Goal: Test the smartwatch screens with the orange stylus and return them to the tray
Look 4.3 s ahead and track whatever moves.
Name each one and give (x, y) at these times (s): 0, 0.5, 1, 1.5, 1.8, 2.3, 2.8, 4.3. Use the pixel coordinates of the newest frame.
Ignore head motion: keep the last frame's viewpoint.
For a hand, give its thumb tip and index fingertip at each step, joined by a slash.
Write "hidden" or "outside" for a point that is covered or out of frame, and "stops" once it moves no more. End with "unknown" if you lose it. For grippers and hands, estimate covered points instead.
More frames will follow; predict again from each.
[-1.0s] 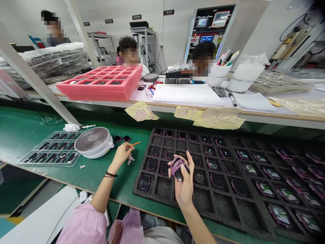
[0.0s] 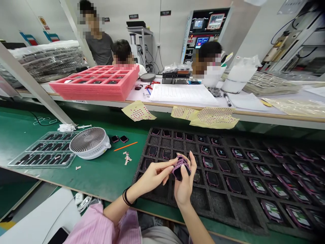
stack of purple smartwatches: (181, 169) (179, 168) (170, 169) (172, 168) (174, 168) (184, 172) (185, 171) (186, 153)
left hand: (174, 168)/(178, 160) (174, 184)/(172, 161) (144, 161)/(146, 155) (127, 153)/(126, 154) (149, 154)/(153, 149) (180, 167)/(183, 166) (183, 188)/(188, 169) (189, 160)/(192, 145)
right hand: (183, 165)/(190, 154) (181, 164)/(188, 153) (172, 163)/(176, 153) (175, 162)/(179, 152) (177, 164)/(184, 152) (184, 170)/(197, 160) (188, 168)/(198, 158) (187, 153)/(183, 151)

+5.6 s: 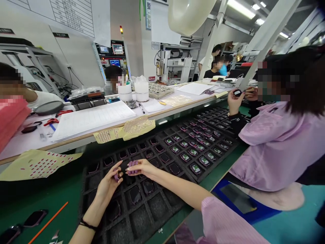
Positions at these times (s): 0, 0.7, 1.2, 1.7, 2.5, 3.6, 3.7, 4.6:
stack of purple smartwatches: (133, 167) (134, 167) (133, 167) (135, 168) (133, 165) (134, 169) (133, 168) (120, 172)
left hand: (120, 169)/(122, 161) (120, 169)/(120, 161) (119, 170)/(119, 162) (120, 169)/(120, 161) (120, 169)/(120, 161) (117, 170)/(118, 163) (115, 171)/(116, 163) (98, 182)/(103, 168)
right hand: (129, 170)/(128, 167) (128, 171)/(128, 165) (129, 171)/(128, 167) (129, 170)/(129, 166) (130, 170)/(129, 167) (129, 171)/(128, 166) (128, 172)/(128, 167) (114, 177)/(116, 172)

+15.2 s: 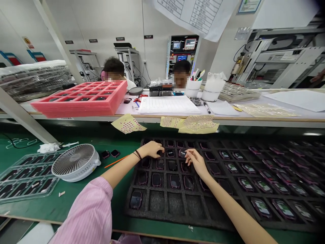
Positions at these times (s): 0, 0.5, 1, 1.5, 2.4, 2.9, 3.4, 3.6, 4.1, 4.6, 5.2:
right hand: (187, 151)/(186, 152) (189, 150)/(188, 151) (191, 149)/(189, 150) (181, 155)/(178, 149) (179, 158)/(176, 151) (175, 166)/(170, 157) (176, 166)/(170, 157) unknown

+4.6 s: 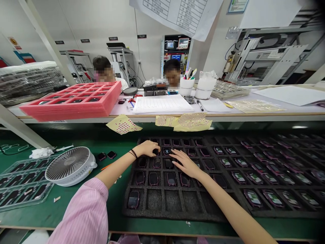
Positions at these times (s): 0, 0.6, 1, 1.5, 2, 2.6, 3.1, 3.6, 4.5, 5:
left hand: (155, 155)/(158, 152) (155, 154)/(158, 152) (155, 154)/(158, 152) (155, 154)/(158, 152) (155, 154)/(158, 152) (155, 155)/(158, 152) (155, 155)/(159, 152) (141, 157)/(146, 148) (144, 165)/(149, 156) (157, 166)/(163, 158)

